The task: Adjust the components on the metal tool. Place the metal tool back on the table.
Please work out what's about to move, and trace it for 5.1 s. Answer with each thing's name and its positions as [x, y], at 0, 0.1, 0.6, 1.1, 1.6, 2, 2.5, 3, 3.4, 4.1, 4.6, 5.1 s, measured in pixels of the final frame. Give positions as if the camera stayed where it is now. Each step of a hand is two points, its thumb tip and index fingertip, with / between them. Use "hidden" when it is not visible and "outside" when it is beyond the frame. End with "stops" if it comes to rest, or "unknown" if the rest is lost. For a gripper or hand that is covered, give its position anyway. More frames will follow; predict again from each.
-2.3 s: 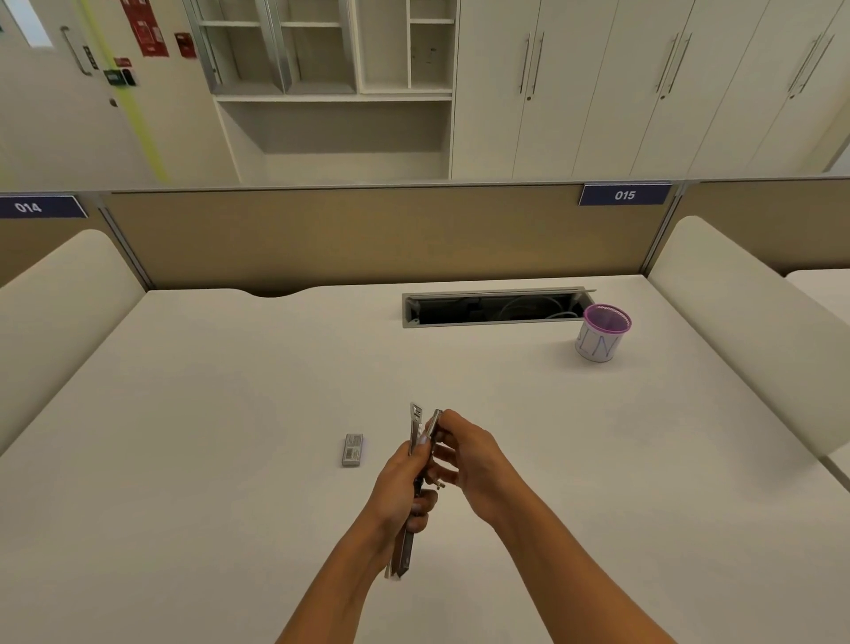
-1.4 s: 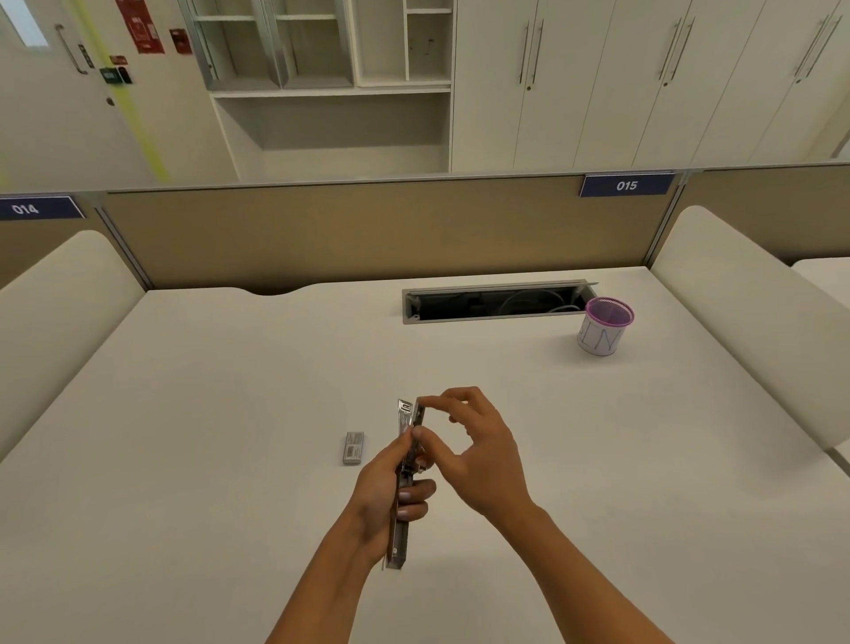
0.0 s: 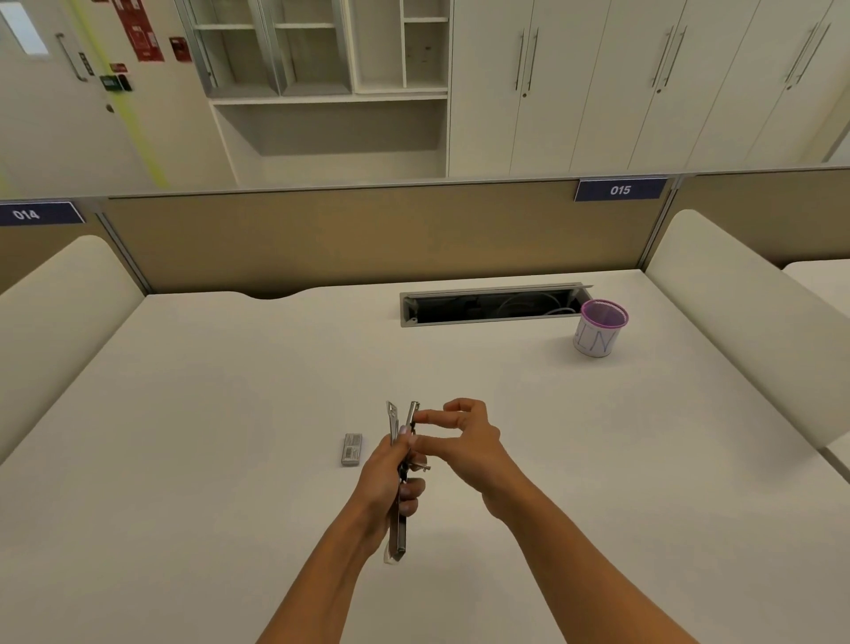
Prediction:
metal stapler: [401, 478] [401, 475] [404, 476] [408, 472] [409, 475] [413, 472] [427, 476] [431, 475] [415, 475] [405, 485] [414, 436] [432, 411]
left hand: [409, 428]/[418, 450] [410, 425]/[419, 447] [414, 422]/[428, 443] [418, 420]/[437, 432] [422, 424]/[437, 440] [425, 417]/[434, 449] [432, 481]/[421, 483] [432, 481]/[420, 475] [425, 473]/[413, 488] [415, 453]/[427, 467] [425, 404]/[433, 418] [443, 381]/[447, 393]
right hand: [404, 431]/[421, 410] [407, 428]/[423, 404] [429, 412]/[437, 394] [434, 404]/[425, 391] [437, 410]/[429, 398] [444, 403]/[433, 388] [472, 451]/[466, 442] [467, 492]/[463, 484] [457, 497]/[456, 488] [458, 490]/[456, 494] [507, 387]/[506, 382] [603, 315]/[612, 317]

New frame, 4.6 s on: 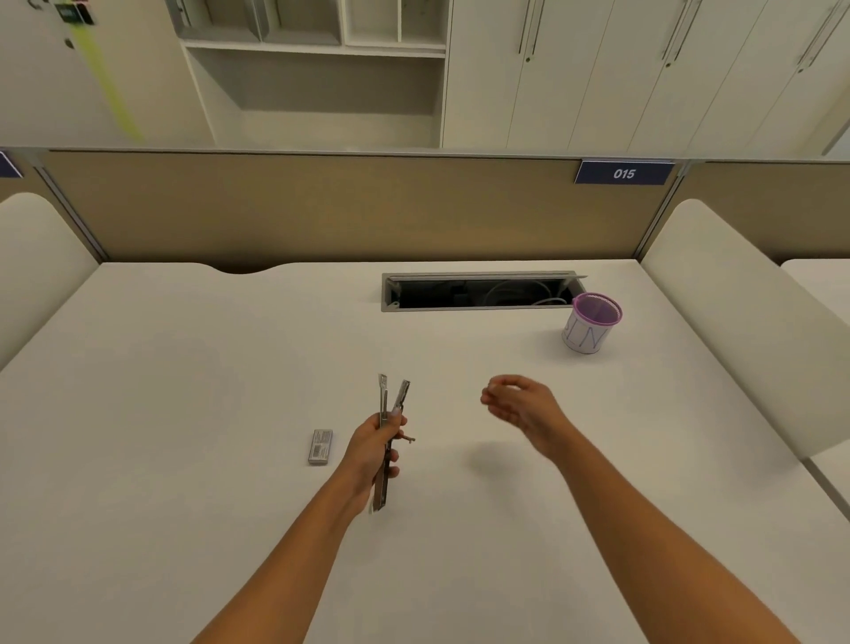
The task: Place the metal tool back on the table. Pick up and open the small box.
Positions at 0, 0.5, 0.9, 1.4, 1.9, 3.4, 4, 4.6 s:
metal stapler: [386, 441] [407, 414] [415, 425] [418, 432] [415, 461] [418, 472] stops
small staple box: [320, 446] [320, 446] [320, 446] [320, 446] [320, 446] [323, 445] [329, 518] [327, 518]
left hand: [400, 407]/[409, 422] [422, 381]/[426, 394] [432, 393]/[431, 408] [434, 400]/[433, 414] [425, 430]/[424, 448] [326, 485]/[318, 446] [321, 541]/[328, 523] [316, 538]/[320, 532]
right hand: [491, 389]/[490, 384] [597, 313]/[607, 314] [618, 300]/[619, 300] [588, 313]/[593, 306] [434, 454]/[440, 454] [383, 514]/[371, 491] [359, 524]/[342, 490] [345, 508]/[334, 486]

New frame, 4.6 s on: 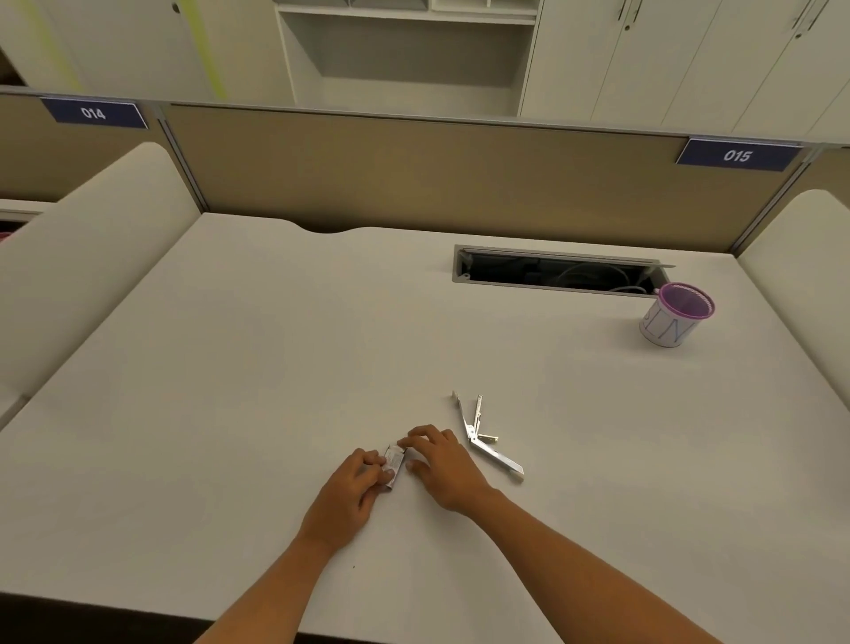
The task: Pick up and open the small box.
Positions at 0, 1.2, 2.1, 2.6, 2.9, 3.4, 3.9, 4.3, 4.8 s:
small staple box: [392, 465] [393, 465] [392, 464] [393, 464] [393, 464] [388, 463] [384, 461] [380, 425] [380, 403]
left hand: [383, 479]/[386, 476] [376, 474]/[383, 466] [376, 473]/[382, 466] [376, 472]/[381, 468] [376, 472]/[381, 466] [375, 472]/[380, 465] [377, 473]/[381, 466] [388, 465]/[386, 429] [391, 441]/[383, 407]
right hand: [409, 458]/[399, 437] [416, 467]/[413, 454] [414, 455]/[417, 460] [437, 449]/[435, 458] [426, 460]/[420, 466] [414, 465]/[409, 463] [407, 469]/[398, 459] [446, 432]/[437, 429] [425, 476]/[419, 456]

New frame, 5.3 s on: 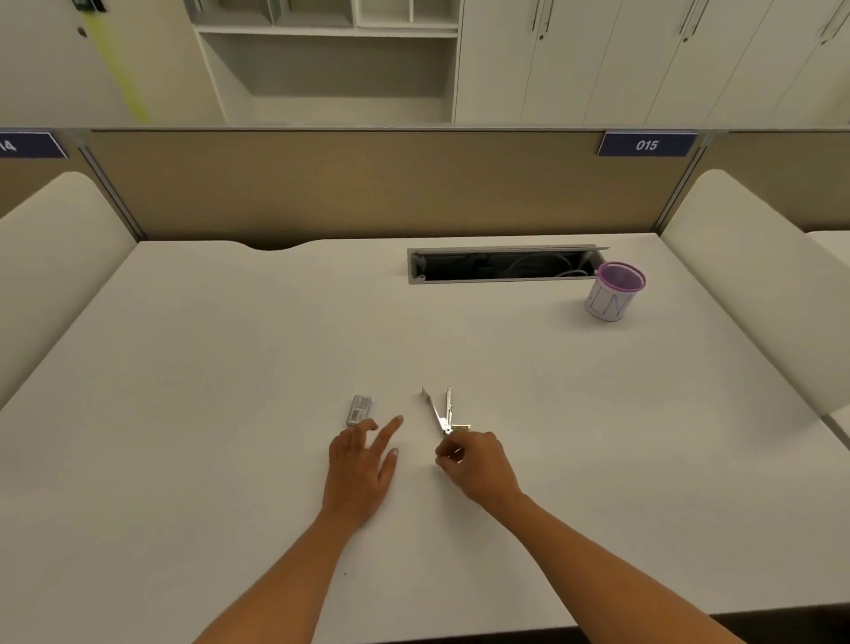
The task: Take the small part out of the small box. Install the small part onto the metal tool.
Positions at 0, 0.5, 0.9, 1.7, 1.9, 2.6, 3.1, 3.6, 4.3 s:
metal stapler: [449, 425] [457, 428] [449, 444] [454, 448] [454, 450] [440, 455] [437, 461] [435, 468] [439, 478]
short strip of staples: [438, 458] [499, 418] [501, 419] [494, 420] [498, 441] [493, 476] [497, 474] [494, 470] [466, 427]
left hand: [392, 449]/[394, 419] [473, 425]/[437, 397] [452, 445]/[427, 417] [460, 429]/[469, 434] [464, 409]/[472, 435] [452, 431]/[461, 436] [450, 436]/[458, 442] [448, 443]/[457, 449] [451, 447]/[466, 462]
right hand: [441, 460]/[438, 457] [497, 422]/[499, 417] [506, 419]/[499, 413] [499, 419]/[488, 414] [505, 436]/[499, 438] [502, 471]/[490, 462] [503, 477]/[495, 471] [500, 464]/[495, 465] [469, 430]/[463, 411]

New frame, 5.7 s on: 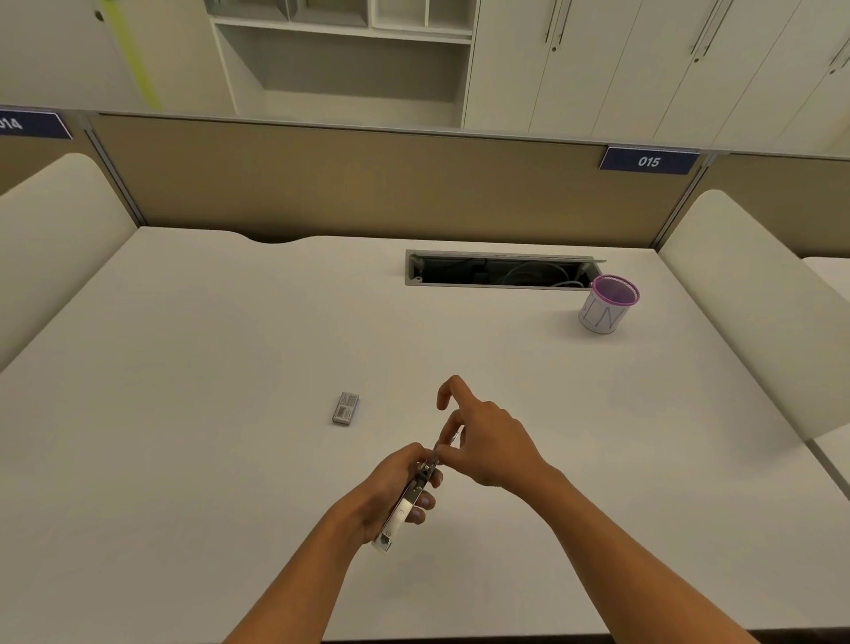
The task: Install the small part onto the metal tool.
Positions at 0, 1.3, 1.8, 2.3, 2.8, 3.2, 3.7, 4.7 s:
metal stapler: [412, 491] [411, 491] [411, 488] [415, 496] [416, 499] [417, 499] [417, 488] [414, 435]
left hand: [430, 455]/[440, 476] [424, 458]/[442, 474] [429, 457]/[438, 475] [439, 458]/[441, 482] [433, 454]/[436, 497] [428, 451]/[439, 493] [412, 432]/[436, 475] [414, 412]/[435, 429]
right hand: [434, 446]/[439, 407] [464, 439]/[432, 422] [466, 417]/[459, 397] [459, 441]/[448, 440] [451, 443]/[437, 452] [459, 433]/[435, 441] [467, 417]/[436, 419] [432, 455]/[424, 425]

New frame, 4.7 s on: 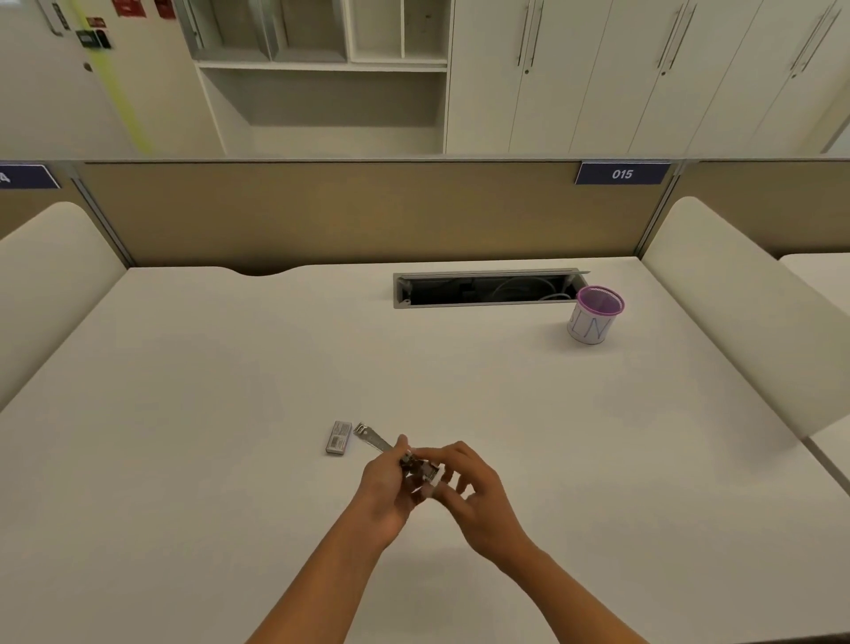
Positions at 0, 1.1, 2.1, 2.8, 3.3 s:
metal stapler: [405, 462] [449, 431] [451, 424] [464, 424] [466, 425]
small staple box: [339, 438] [339, 438] [339, 438] [341, 433] [353, 424]
left hand: [405, 438]/[426, 455] [453, 456]/[447, 470] [450, 450]/[453, 446] [364, 467]/[336, 435] [373, 461]/[356, 427]
right hand: [423, 481]/[413, 452] [450, 420]/[454, 448] [434, 424]/[452, 433] [460, 436]/[476, 438] [461, 432]/[480, 434]

